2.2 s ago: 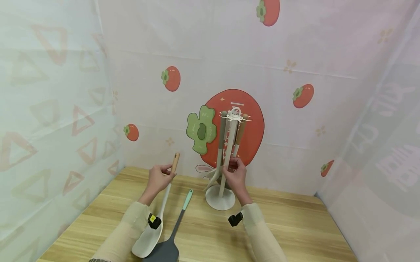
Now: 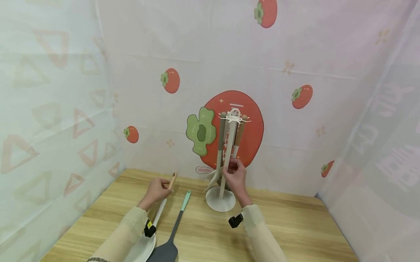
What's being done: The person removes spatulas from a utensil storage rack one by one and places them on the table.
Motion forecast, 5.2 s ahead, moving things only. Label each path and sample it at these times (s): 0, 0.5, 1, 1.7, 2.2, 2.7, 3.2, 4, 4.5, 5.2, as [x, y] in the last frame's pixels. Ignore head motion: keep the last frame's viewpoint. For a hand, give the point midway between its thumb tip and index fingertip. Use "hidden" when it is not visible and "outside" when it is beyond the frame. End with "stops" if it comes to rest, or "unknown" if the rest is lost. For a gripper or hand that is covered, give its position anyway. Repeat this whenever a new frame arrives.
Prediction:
left hand: [167, 188] [167, 189] [167, 190] [164, 195] [164, 197] [163, 203] [163, 202] [163, 198] [169, 186] [187, 166]

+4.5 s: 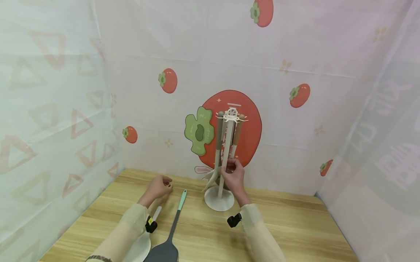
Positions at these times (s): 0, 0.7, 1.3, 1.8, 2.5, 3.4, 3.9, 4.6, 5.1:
beige spatula with gray handle: [217, 153] [217, 153] [217, 153] [217, 153] [218, 155] [215, 159] [214, 160] [211, 161] [208, 162]
left hand: [168, 186] [185, 165] [207, 152] [214, 144] [217, 139] [215, 142] [213, 142] [210, 142] [207, 141]

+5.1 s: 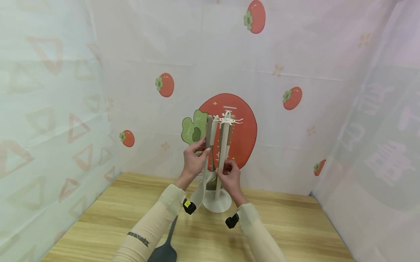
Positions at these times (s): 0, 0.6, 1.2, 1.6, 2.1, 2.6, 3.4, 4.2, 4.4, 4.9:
beige spatula with gray handle: [205, 163] [202, 166] [195, 170] [190, 173] [180, 178] [172, 182] [164, 187] [149, 193] [145, 194] [140, 198]
left hand: [204, 143] [200, 143] [193, 146] [190, 147] [182, 150] [175, 154] [168, 158] [156, 161] [152, 162] [147, 164]

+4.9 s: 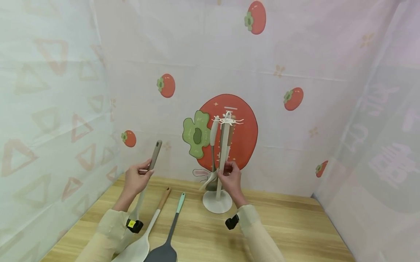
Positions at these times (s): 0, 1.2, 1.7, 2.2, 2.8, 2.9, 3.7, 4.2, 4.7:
beige spatula with gray handle: [140, 198] [130, 204] [129, 206] [128, 207] [128, 207] [129, 207] [129, 209] [129, 211] [128, 214]
left hand: [148, 164] [139, 171] [138, 173] [138, 176] [140, 179] [141, 179] [141, 186] [139, 189] [138, 195]

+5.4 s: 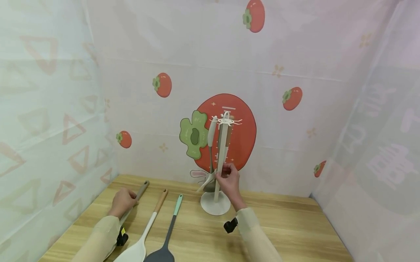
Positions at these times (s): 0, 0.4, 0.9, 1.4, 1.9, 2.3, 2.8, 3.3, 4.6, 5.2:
white spoon with wooden handle: [226, 153] [226, 153] [226, 153] [226, 153] [226, 153] [226, 153] [226, 153] [226, 152] [231, 156] [232, 159]
left hand: [133, 201] [133, 201] [133, 204] [129, 200] [167, 168] [207, 152] [218, 150] stops
right hand: [216, 170] [216, 170] [216, 171] [216, 170] [220, 166] [230, 149] [229, 139] [225, 136] [228, 140] [231, 141]

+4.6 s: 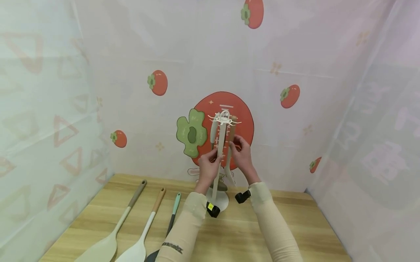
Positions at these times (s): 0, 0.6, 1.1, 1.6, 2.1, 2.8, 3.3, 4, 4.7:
white spoon with wooden handle: [229, 155] [231, 158] [231, 159] [234, 157] [237, 158] [239, 161] [241, 164] [247, 170] [251, 178]
right hand: [227, 139] [229, 141] [230, 140] [233, 138] [236, 139] [237, 140] [239, 144] [244, 148] [247, 154]

